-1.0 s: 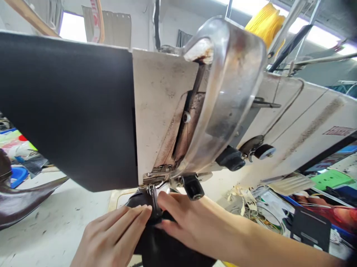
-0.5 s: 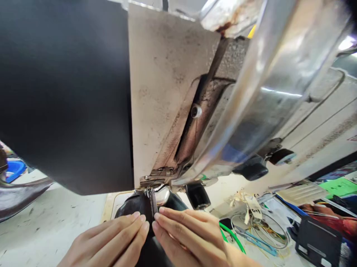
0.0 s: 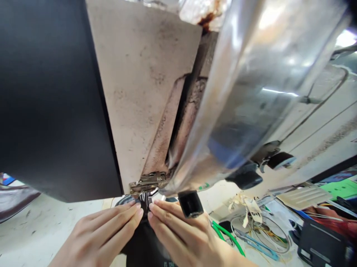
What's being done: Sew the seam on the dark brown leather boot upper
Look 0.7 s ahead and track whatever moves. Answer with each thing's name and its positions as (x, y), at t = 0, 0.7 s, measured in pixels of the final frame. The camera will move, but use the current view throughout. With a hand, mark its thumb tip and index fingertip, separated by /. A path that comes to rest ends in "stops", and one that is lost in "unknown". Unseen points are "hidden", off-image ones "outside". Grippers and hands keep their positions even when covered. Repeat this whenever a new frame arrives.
left hand: (125, 240)/(139, 219) (133, 214)/(138, 210)
right hand: (162, 225)/(151, 221) (156, 213)/(147, 205)

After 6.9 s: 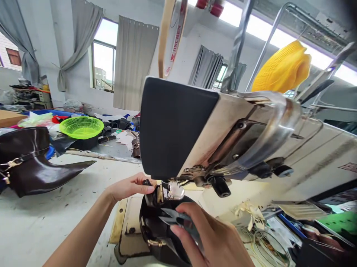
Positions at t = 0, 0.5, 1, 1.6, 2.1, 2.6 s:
dark brown leather boot upper: (165, 230) (154, 228) (152, 229) (152, 228) (164, 220) (175, 226)
small metal thread snips: (181, 222) (164, 207) (167, 208) hidden hidden hidden
left hand: (156, 191)/(151, 200) (159, 191)/(154, 200) (159, 191)/(155, 202) (152, 186)/(161, 187) (152, 172)/(152, 167) (172, 188)/(161, 184)
right hand: (179, 226)/(177, 212) (167, 206)/(169, 212) (170, 207)/(172, 212) (178, 207)/(159, 203) (208, 220)/(205, 211) (162, 243)/(170, 258)

